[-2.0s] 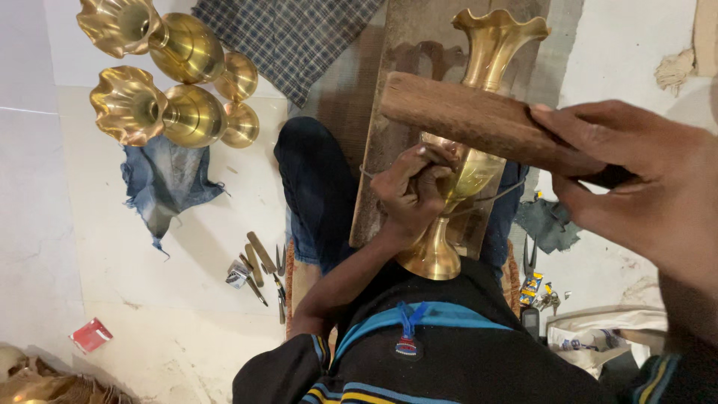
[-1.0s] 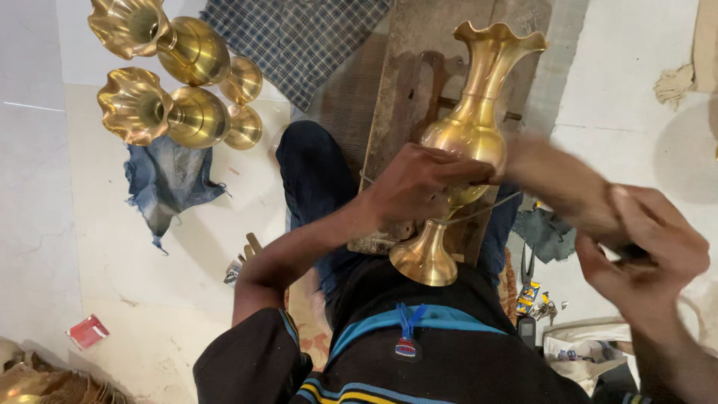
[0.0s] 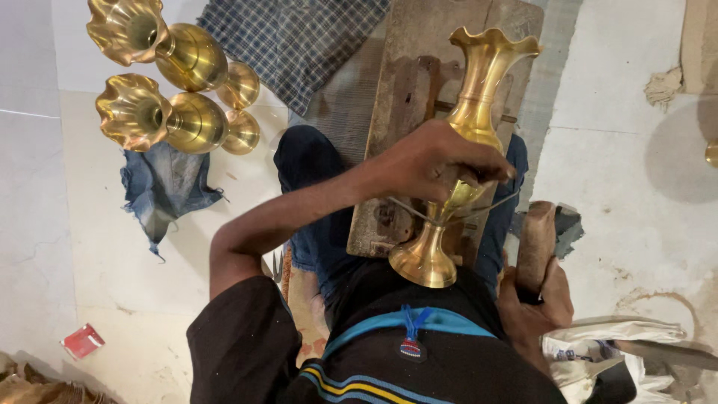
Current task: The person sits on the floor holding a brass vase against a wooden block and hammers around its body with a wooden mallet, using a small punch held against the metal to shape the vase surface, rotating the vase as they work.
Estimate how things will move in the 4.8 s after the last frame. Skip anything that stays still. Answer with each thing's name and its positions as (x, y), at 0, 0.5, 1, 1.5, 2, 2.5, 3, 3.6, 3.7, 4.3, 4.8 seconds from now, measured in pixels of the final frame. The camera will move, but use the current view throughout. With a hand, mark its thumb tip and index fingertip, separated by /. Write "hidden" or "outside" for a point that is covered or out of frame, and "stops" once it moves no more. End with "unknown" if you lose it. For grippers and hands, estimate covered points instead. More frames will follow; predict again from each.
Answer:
wooden mallet stick: (534, 256) (518, 235) (545, 258) (545, 230) (584, 174) (529, 149) (551, 158) (569, 204) (557, 212) (542, 257) (504, 230)
small metal punch: (485, 174) (489, 185) (493, 201) (478, 184) (431, 174) (416, 192) (419, 196) (472, 177) (460, 178) (476, 196) (483, 179)
brass vase with fluted rim: (463, 157) (460, 158) (457, 159) (454, 160) (458, 161) (458, 161) (454, 161) (450, 161) stops
left hand: (460, 183)/(513, 169) (466, 177)/(512, 183) (475, 199)/(497, 200) (457, 174)/(495, 177) (443, 173)/(450, 162) (425, 175)/(434, 166) (436, 183)/(448, 170) (457, 188)/(482, 167) (460, 189)/(481, 173) (448, 206)/(481, 187) (450, 166)/(509, 171)
right hand: (512, 269)/(534, 262) (492, 263)/(529, 229) (513, 262)/(543, 248) (546, 258)/(567, 234) (601, 221)/(600, 139) (574, 187)/(519, 124) (589, 198)/(517, 146) (571, 243)/(590, 190) (572, 247)/(579, 199) (528, 265)/(556, 247) (484, 261)/(517, 225)

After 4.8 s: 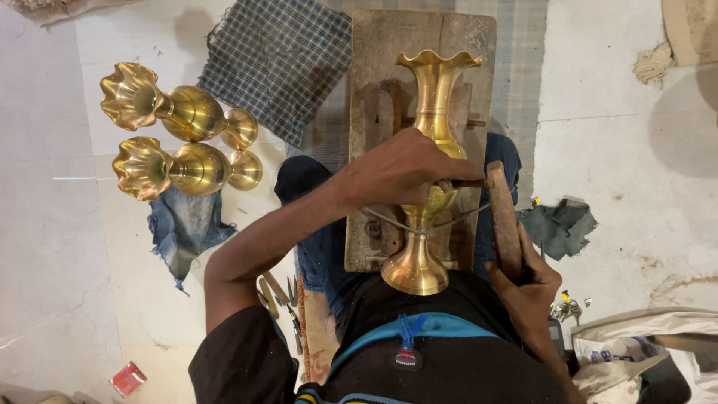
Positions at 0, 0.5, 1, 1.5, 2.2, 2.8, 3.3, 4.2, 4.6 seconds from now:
wooden mallet stick: (506, 230) (528, 244) (528, 187) (547, 140) (532, 158) (498, 139) (544, 182) (499, 218) (521, 245)
small metal punch: (466, 183) (473, 193) (443, 175) (408, 187) (392, 206) (414, 184) (421, 186) (461, 179) (466, 198)
left hand: (433, 174)/(488, 172) (453, 180)/(493, 188) (432, 194)/(457, 166) (416, 205)/(414, 165) (401, 190)/(401, 186) (418, 189)/(432, 162) (421, 207)/(440, 173) (422, 172)/(479, 168) (443, 185)/(478, 196)
right hand: (490, 264)/(518, 224) (515, 261)/(541, 240) (556, 228)/(553, 174) (554, 173)/(510, 115) (507, 191)/(432, 156) (520, 180)/(491, 101) (549, 211)/(527, 156) (486, 253)/(513, 210) (495, 256)/(518, 239)

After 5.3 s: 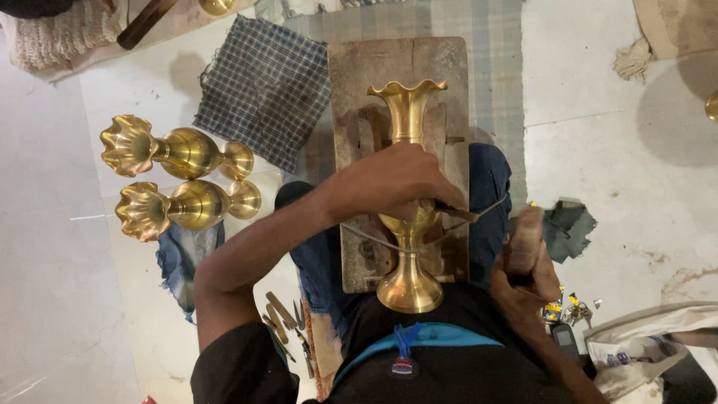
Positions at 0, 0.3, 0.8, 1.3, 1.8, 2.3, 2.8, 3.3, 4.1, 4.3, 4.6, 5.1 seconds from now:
wooden mallet stick: (522, 252) (524, 225) (527, 156) (517, 152) (473, 151) (477, 150) (504, 153) (498, 176) (560, 162) (536, 131) (518, 117) (507, 133)
small metal punch: (454, 211) (449, 197) (410, 190) (386, 218) (389, 210) (391, 214) (401, 206) (399, 174) (430, 171) (410, 171) (392, 194) (387, 206)
left hand: (418, 197)/(465, 203) (408, 203)/(452, 188) (406, 205)/(420, 166) (398, 196)/(404, 186) (397, 194)/(402, 189) (409, 195)/(405, 181) (417, 220)/(412, 176) (401, 177)/(415, 170) (416, 184)/(447, 161) (407, 195)/(422, 149) (398, 178)/(406, 177) (405, 207)/(400, 186)
right hand: (507, 248)/(539, 229) (519, 246)/(542, 208) (554, 192)/(524, 128) (522, 175)/(451, 138) (490, 172)/(430, 129) (489, 173)/(418, 135) (507, 180)/(453, 138) (480, 208)/(501, 157) (559, 216)/(551, 156) (557, 174)/(520, 116) (542, 146)/(474, 94) (523, 165)/(435, 127)

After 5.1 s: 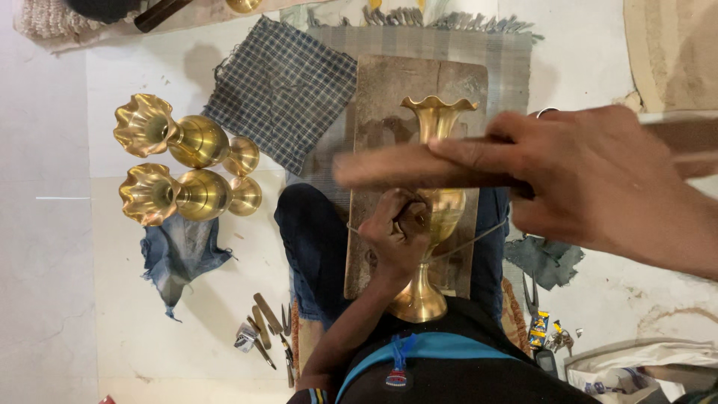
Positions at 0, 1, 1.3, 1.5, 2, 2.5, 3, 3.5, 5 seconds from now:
wooden mallet stick: (527, 158) (519, 212) (535, 181) (548, 173) (507, 152) (526, 138) (519, 143) (544, 138) (492, 257)
small metal punch: (399, 217) (417, 188) (418, 191) (416, 194) (405, 201) (409, 202) (411, 200) (380, 200) (408, 199)
left hand: (417, 219)/(415, 198) (418, 195)/(433, 177) (417, 201)/(434, 177) (419, 212)/(430, 183) (419, 194)/(424, 187) (421, 196)/(422, 189) (421, 196)/(424, 188) (382, 200)/(386, 196) (422, 200)/(424, 177)
right hand: (539, 190)/(458, 145) (515, 246)/(525, 195) (530, 218)/(547, 162) (562, 192)/(521, 135) (518, 174)/(458, 130) (533, 166)/(465, 125) (516, 168)/(444, 120) (536, 178)/(558, 115) (457, 265)/(468, 251)

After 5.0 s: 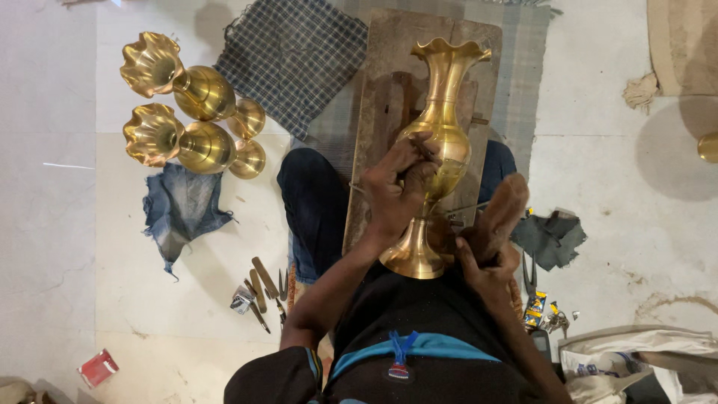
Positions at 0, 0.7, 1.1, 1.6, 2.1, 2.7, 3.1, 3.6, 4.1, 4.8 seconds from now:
wooden mallet stick: (494, 228) (549, 169) (536, 167) (537, 207) (514, 240) (488, 238) (506, 255) (548, 228) (500, 211) (549, 179)
small metal punch: (413, 159) (401, 186) (423, 166) (459, 172) (457, 188) (463, 179) (460, 192) (453, 177) (418, 159) (392, 191)
brass vase with fluted rim: (433, 159) (428, 159) (425, 160) (424, 160) (424, 160) (424, 162) (421, 163) (423, 164) (425, 164) (419, 167)
left hand: (426, 161)/(430, 136) (412, 173)/(418, 144) (425, 184)/(440, 147) (429, 182)/(464, 162) (436, 188)/(471, 179) (428, 176)/(484, 169) (433, 175)/(473, 184) (421, 189)/(462, 166) (417, 160)/(427, 146) (406, 184)/(405, 162)
right hand: (458, 235)/(469, 222) (545, 189)/(500, 137) (542, 198)/(524, 131) (521, 247)/(543, 200) (501, 264)/(531, 237) (472, 268)/(502, 232) (476, 262)/(507, 235) (517, 254)/(534, 225) (496, 250)/(516, 201) (548, 203)/(506, 149)

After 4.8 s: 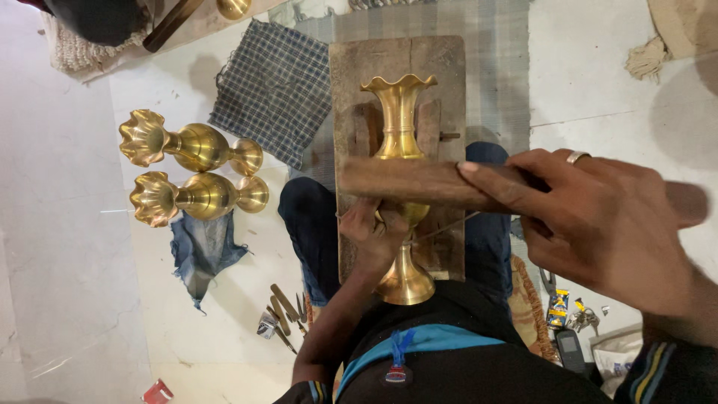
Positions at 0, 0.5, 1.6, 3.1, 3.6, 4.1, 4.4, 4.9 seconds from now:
wooden mallet stick: (522, 191) (508, 180) (492, 248) (518, 205) (497, 189) (504, 147) (514, 186) (494, 231)
small metal punch: (378, 214) (399, 195) (439, 193) (428, 189) (396, 185) (402, 187) (417, 188) (445, 187)
left hand: (392, 205)/(386, 185) (404, 217)/(407, 177) (402, 205)/(450, 179) (403, 213)/(429, 172) (393, 190)/(398, 168) (402, 214)/(405, 171) (410, 214)/(430, 166) (422, 188)/(467, 175)
right hand: (527, 213)/(471, 168) (521, 209)/(491, 150) (482, 275)/(504, 241) (534, 237)/(533, 190) (507, 223)/(503, 168) (539, 185)/(510, 135) (533, 215)/(529, 149) (492, 267)/(508, 225)

